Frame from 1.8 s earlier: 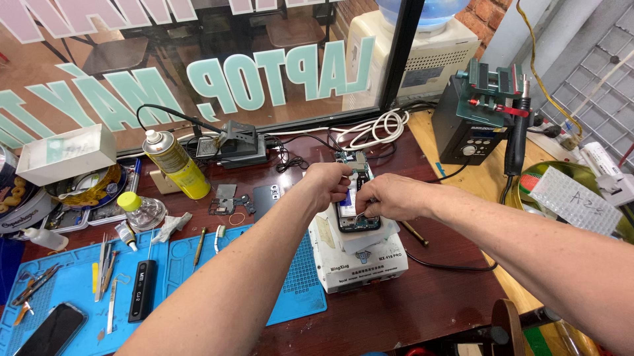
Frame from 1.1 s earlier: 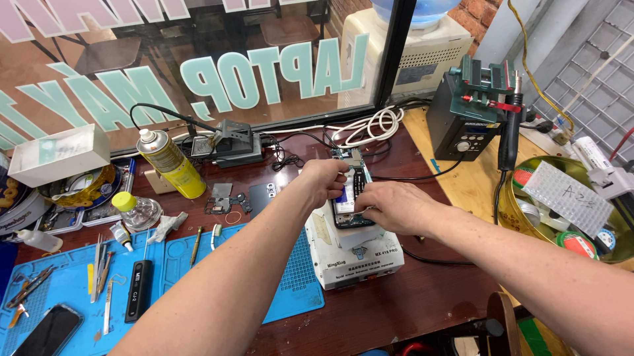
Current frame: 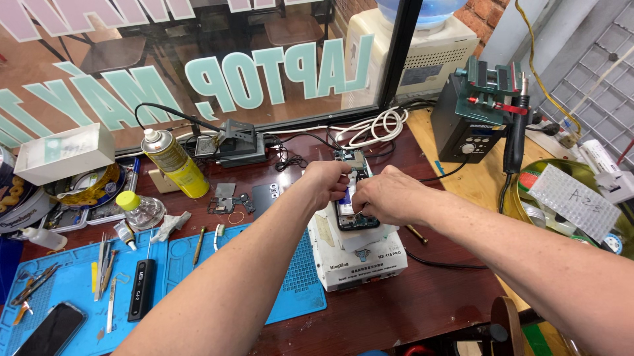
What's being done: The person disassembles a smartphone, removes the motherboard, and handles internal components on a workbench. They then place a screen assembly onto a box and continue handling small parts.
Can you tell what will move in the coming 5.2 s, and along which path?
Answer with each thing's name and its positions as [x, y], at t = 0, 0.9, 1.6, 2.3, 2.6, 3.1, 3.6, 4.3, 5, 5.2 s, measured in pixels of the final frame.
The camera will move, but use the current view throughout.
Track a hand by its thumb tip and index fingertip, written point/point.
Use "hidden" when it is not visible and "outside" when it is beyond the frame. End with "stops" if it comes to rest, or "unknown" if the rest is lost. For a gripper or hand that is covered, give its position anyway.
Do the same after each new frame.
metal tweezers: [358, 213] [361, 205] [382, 217] [368, 214] [368, 214] [369, 214] hidden hidden hidden hidden
left hand: [350, 165]/[349, 174] [352, 168]/[349, 172] [343, 175]/[340, 182] [353, 223]/[350, 217] [355, 220]/[350, 218] [354, 217]/[350, 217] [351, 231]/[349, 224] [351, 231]/[348, 226] [354, 224]/[347, 217] [356, 224]/[347, 219]
right hand: [364, 217]/[359, 214] [368, 207]/[362, 204] [385, 224]/[385, 219] [378, 223]/[378, 222] [377, 222]/[379, 226] [376, 221]/[378, 224] [372, 226]/[378, 221] [375, 228]/[380, 228] [373, 210]/[371, 209] [376, 210]/[372, 210]

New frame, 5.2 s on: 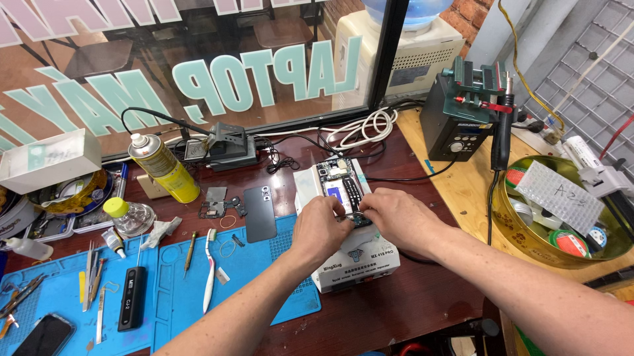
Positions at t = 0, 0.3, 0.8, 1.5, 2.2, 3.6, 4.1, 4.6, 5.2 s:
metal tweezers: hidden hidden hidden [363, 205] [368, 199] [355, 208] [348, 215] [357, 174] [342, 171]
left hand: [349, 226]/[340, 220] [349, 224]/[340, 217] [350, 225]/[341, 217] [349, 222]/[342, 216] [332, 206]/[332, 200] [323, 212]/[324, 207] [318, 215]/[320, 210] [331, 189]/[328, 189] [313, 185]/[312, 184]
right hand: [369, 211]/[365, 211] [366, 213]/[363, 212] [365, 210]/[362, 210] [366, 205]/[362, 207] [359, 209]/[361, 203] [348, 214]/[352, 211] [345, 220]/[345, 215] [336, 184]/[336, 186] [322, 182]/[320, 184]

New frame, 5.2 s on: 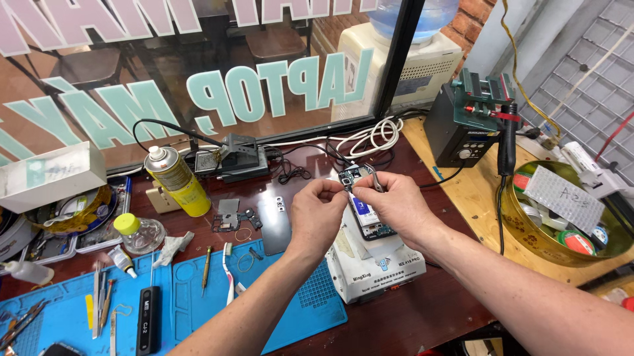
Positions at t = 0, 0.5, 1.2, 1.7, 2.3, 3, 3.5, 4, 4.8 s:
metal tweezers: [374, 178] [376, 177] [376, 171] [357, 168] [323, 163] [328, 155] [343, 159] [349, 165] [401, 189]
left hand: [345, 193]/[342, 192] [349, 189]/[346, 192] [346, 167]/[341, 161] [325, 164]/[319, 155] [306, 178]/[293, 169] [223, 226]/[226, 224] [228, 222]/[232, 218] [224, 220]/[226, 217] [283, 188]/[284, 179]
right hand: [355, 190]/[352, 191] [358, 189]/[357, 190] [371, 172]/[364, 159] [347, 170]/[340, 157] [312, 175]/[309, 172] [317, 165]/[315, 162] [333, 169]/[330, 168] [337, 173]/[336, 173] [387, 196]/[392, 200]

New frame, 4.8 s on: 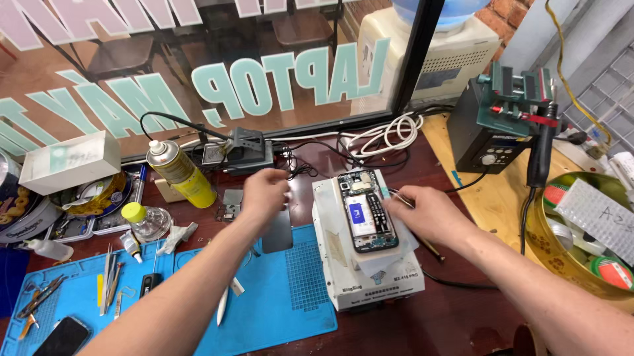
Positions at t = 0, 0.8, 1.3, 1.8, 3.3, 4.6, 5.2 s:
opened smartphone with exposed battery: [366, 211] [367, 210] [362, 187] [339, 212] [365, 219] stops
metal tweezers: [402, 198] [404, 226] [433, 223] [366, 153] [367, 187] [368, 188] hidden
left hand: [284, 185]/[287, 176] [338, 170]/[345, 169] [312, 165]/[325, 160] [299, 202]/[328, 212] [360, 191]/[331, 172] [362, 193]/[341, 182] [361, 193]/[342, 181]
right hand: [385, 205]/[393, 209] [394, 235]/[401, 234] [414, 195]/[409, 204] [353, 163]/[361, 171] [374, 190]/[377, 187] [371, 191]/[376, 191] [379, 181]/[378, 179]

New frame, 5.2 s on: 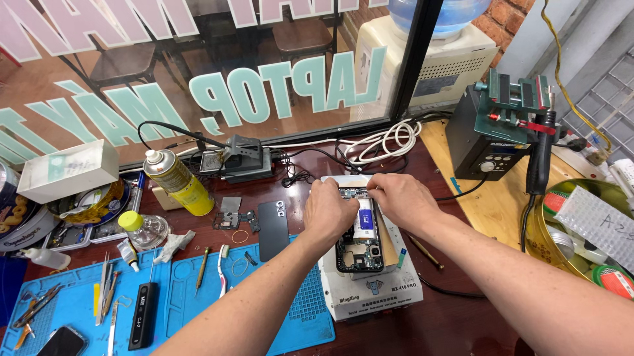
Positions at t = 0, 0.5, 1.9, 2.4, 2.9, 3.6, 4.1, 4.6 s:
left hand: [355, 202]/[336, 190] [355, 202]/[336, 191] [353, 218]/[335, 206] [357, 221]/[337, 209] [360, 222]/[339, 206] [361, 220]/[339, 205] [361, 222]/[338, 207] [354, 219]/[335, 205]
right hand: [372, 191]/[372, 188] [371, 191]/[371, 187] [360, 193]/[362, 189] [362, 194]/[364, 191] [361, 190]/[365, 188] [364, 188]/[368, 188] [358, 195]/[366, 189] [357, 196]/[366, 192]

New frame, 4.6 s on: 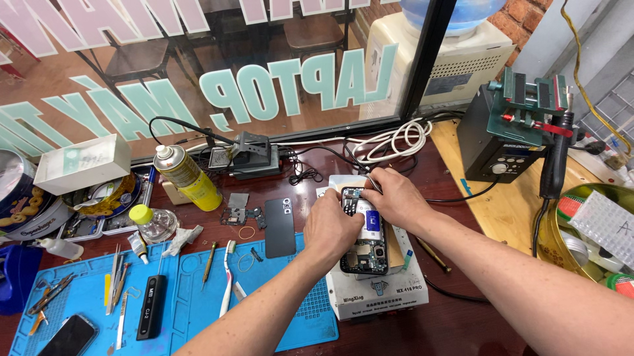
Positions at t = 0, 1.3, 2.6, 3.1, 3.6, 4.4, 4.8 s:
metal tweezers: [373, 183] [375, 183] [359, 188] stops
left hand: [359, 216]/[341, 202] [377, 228]/[339, 212] [346, 193]/[338, 194] stops
right hand: [363, 193]/[372, 189] [367, 190]/[370, 185] [353, 196]/[353, 178] [348, 197]/[352, 179] [346, 198]/[348, 184] [348, 196]/[351, 184] [350, 195]/[354, 185]

